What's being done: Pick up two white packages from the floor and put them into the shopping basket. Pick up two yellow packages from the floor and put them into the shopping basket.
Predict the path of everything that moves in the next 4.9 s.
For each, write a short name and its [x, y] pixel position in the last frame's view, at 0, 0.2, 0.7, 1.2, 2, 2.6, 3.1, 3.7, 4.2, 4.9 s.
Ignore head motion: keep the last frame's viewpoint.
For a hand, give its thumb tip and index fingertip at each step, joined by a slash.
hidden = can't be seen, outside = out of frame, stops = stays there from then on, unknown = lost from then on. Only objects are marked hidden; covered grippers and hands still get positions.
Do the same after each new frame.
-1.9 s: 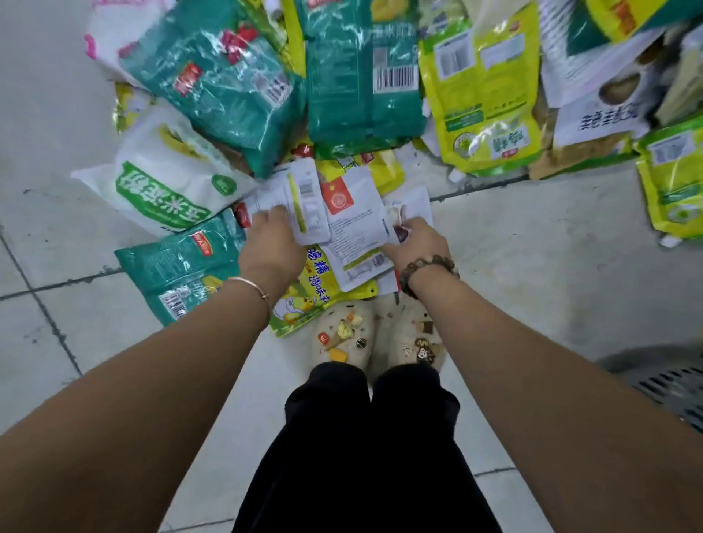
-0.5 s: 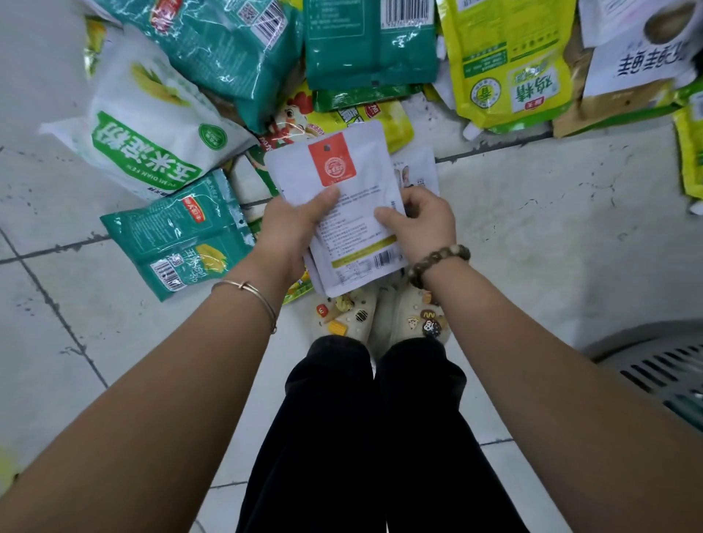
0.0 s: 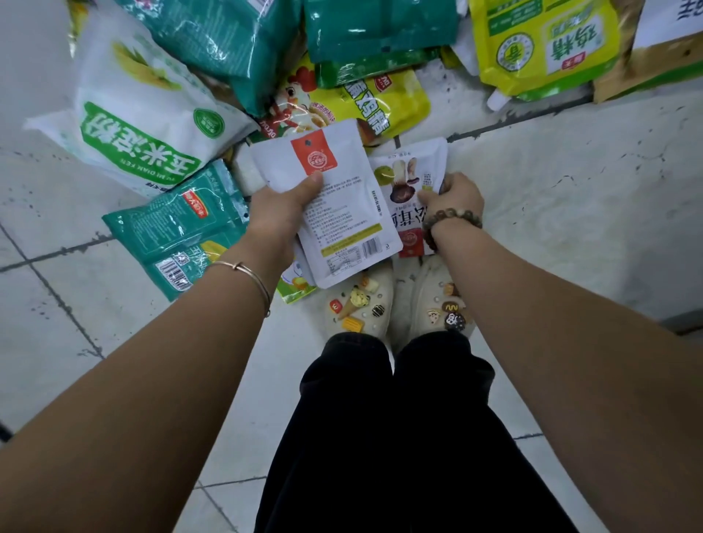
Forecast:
stack of white packets with red label: [330, 204] [327, 195] [354, 189] hidden outside outside outside outside outside outside
white packet with mushroom picture: [409, 196] [422, 187] [543, 186] hidden outside outside outside outside outside hidden
left hand: [322, 178]/[314, 175] [318, 166]/[311, 164] [333, 131]/[335, 132] unknown
right hand: [420, 185]/[434, 187] [445, 171]/[451, 163] [605, 181]/[607, 157] unknown

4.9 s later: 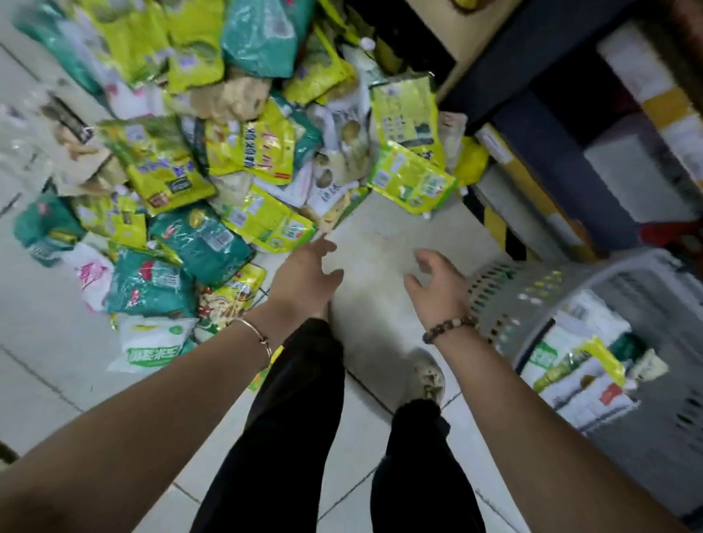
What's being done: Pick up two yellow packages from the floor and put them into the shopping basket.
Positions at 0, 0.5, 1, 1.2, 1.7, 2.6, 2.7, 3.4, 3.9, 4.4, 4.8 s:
yellow-green spouted pouch with barcode: [267, 220] [267, 220] [264, 222] [263, 228] [247, 226] [230, 219] [229, 220] [292, 241] [440, 288] [605, 334] [566, 315]
yellow pouch with cartoon chicken and red lettering: [253, 145] [253, 145] [253, 145] [253, 145] [253, 145] [251, 168] [252, 171] [383, 242] [553, 320] [661, 403] [610, 365]
left hand: [333, 267]/[328, 243] [281, 243]/[270, 238] [258, 246]/[250, 243] [253, 247]/[244, 246] [246, 237]/[251, 232] [233, 224]/[233, 224] [232, 224]/[231, 223] [288, 235]/[283, 234] [433, 281]/[435, 282] [585, 339]/[597, 318] [554, 318]/[550, 297]
right hand: [401, 270]/[407, 248] [308, 237]/[312, 224] [284, 223]/[299, 215] [287, 228]/[292, 227] [278, 215]/[278, 207] [258, 170]/[279, 156] [257, 168]/[273, 167] [394, 248]/[399, 233] [556, 332]/[573, 320] [664, 407]/[683, 404] [629, 378]/[659, 384]

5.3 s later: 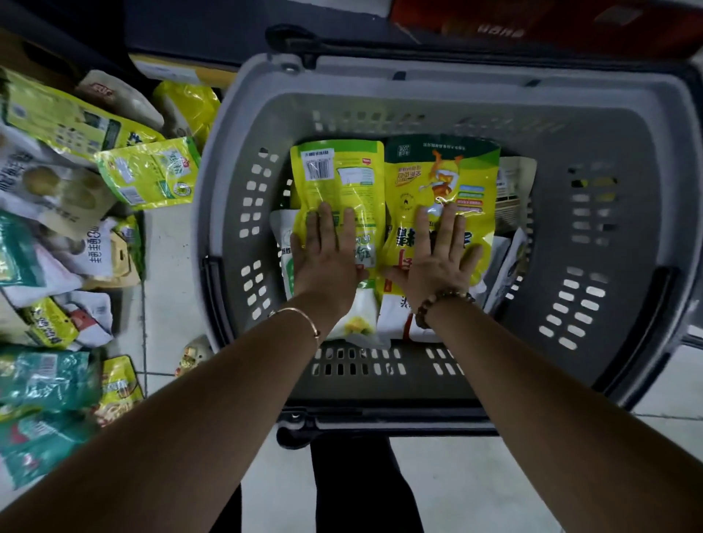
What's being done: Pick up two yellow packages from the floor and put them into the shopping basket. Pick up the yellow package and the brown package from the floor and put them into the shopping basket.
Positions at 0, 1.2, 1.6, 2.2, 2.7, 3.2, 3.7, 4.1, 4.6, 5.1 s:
yellow-green spouted pouch with barcode: [149, 174] [149, 174] [149, 174] [150, 187] [91, 185] [34, 245] [19, 265] [10, 254] outside outside
brown and white mushroom seasoning pouch: [46, 185] [46, 185] [46, 185] [46, 185] [46, 185] [31, 177] [52, 192] [56, 197] [58, 217] outside
left hand: [366, 264]/[343, 203] [56, 248]/[46, 203] [63, 253]/[56, 223] [116, 228]/[119, 220] [88, 215]/[104, 224] [38, 249]/[28, 246] [29, 268]/[15, 266] [16, 259]/[12, 257] outside outside
right hand: [381, 264]/[431, 205] [67, 194]/[81, 145] [115, 198]/[119, 171] [171, 185]/[159, 141] [103, 180]/[101, 171] [70, 189]/[87, 185] [30, 194]/[99, 192] [53, 203]/[100, 200] [81, 217]/[96, 201] [27, 172]/[26, 156]

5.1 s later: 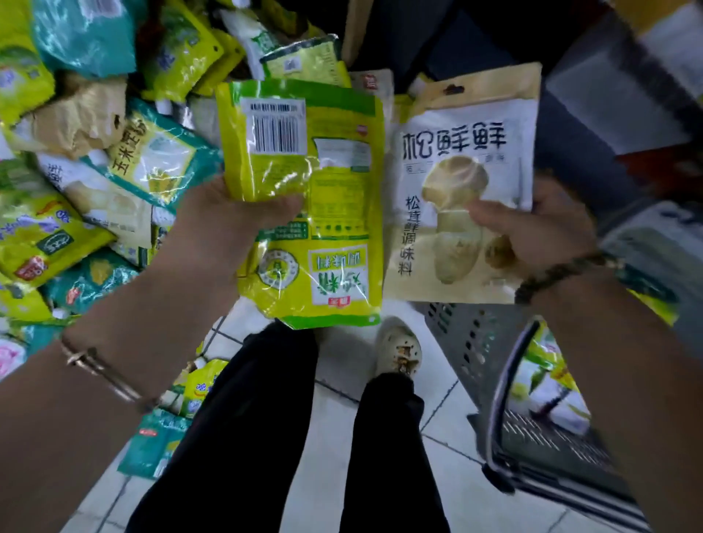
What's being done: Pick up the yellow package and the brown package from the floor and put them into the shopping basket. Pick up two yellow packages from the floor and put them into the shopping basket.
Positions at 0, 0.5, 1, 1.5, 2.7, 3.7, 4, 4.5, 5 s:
yellow-green spouted pouch with barcode: [305, 203] [658, 398] [618, 348] [614, 338] [652, 332] stops
brown and white mushroom seasoning pouch: [461, 187] outside outside [692, 375] [675, 375] stops
yellow pouch with dark green trim: [302, 60] [302, 60] [302, 60] [302, 60] [302, 60] [302, 60] [316, 104] [326, 154] [324, 159]
left hand: [311, 199]/[306, 181] [667, 369]/[680, 385] [640, 338]/[617, 324] [626, 330]/[619, 280] [600, 325]/[603, 278] [302, 168]/[289, 145] [301, 134]/[287, 117] [312, 146]/[307, 142] [315, 143]/[319, 140]
right hand: [480, 201]/[494, 192] outside outside [683, 379]/outside [634, 351]/[656, 307] [359, 151]/[371, 129] [333, 116]/[349, 108] [332, 155]/[338, 150] [382, 148]/[371, 162]

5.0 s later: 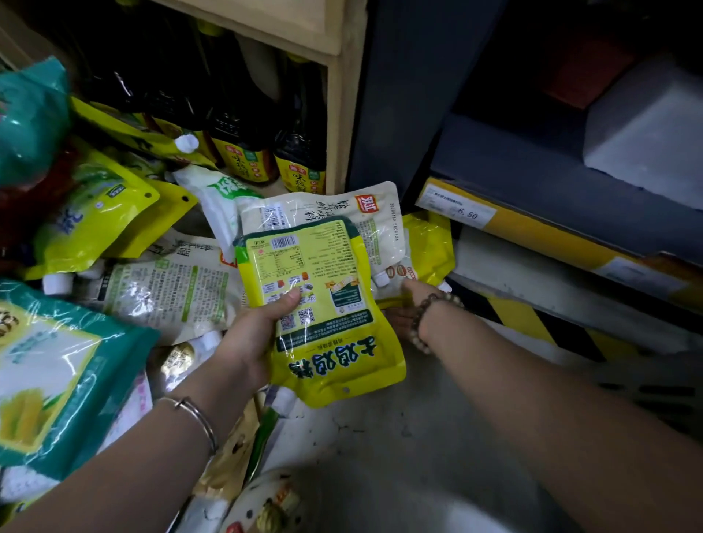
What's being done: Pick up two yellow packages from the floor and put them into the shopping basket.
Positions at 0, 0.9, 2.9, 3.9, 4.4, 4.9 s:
yellow spouted pouch with clear window: [426, 253] [482, 289] hidden hidden hidden hidden
left hand: [304, 290]/[310, 286] [306, 269]/[298, 263] outside outside unknown
right hand: [397, 281]/[388, 302] [455, 294]/[469, 302] outside outside unknown

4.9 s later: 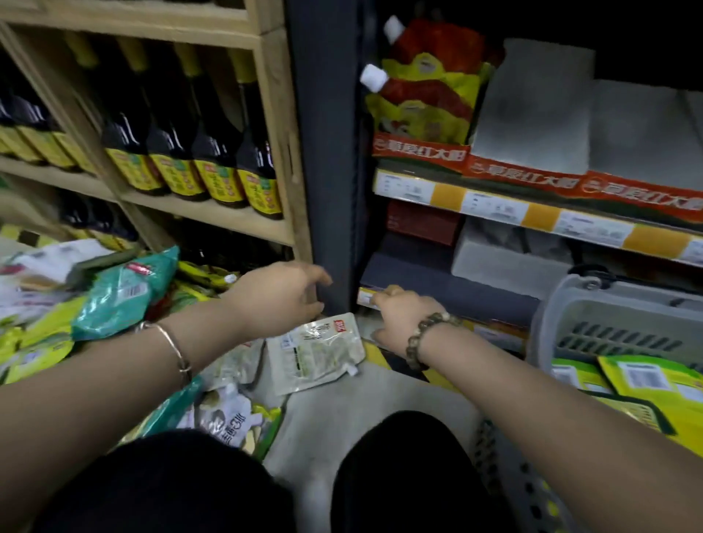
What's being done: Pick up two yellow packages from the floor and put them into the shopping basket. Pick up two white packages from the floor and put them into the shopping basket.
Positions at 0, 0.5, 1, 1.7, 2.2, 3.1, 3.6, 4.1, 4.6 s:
off-white spouted pouch with red logo: [315, 352] [315, 352] [314, 353] [307, 343] [285, 363] [145, 432] [139, 426] [195, 383] [208, 285]
off-white spouted pouch with red logo: [234, 365] [234, 365] [234, 365] [234, 365] [234, 365] [215, 360] [238, 377] [282, 336] [341, 270]
left hand: [323, 301]/[332, 278] [280, 381]/[284, 363] [277, 393]/[281, 379] [266, 377]/[267, 366] [270, 380]/[270, 363] [148, 440]/[145, 434] [151, 432]/[146, 424] [188, 375]/[189, 383] [195, 296]/[195, 300]
right hand: [372, 325]/[371, 297] [327, 367]/[334, 353] [337, 371]/[352, 377] [340, 349]/[344, 339] [300, 324]/[297, 322] [192, 371]/[219, 336] [225, 382]/[232, 370] [273, 331]/[275, 320] [335, 252]/[329, 247]

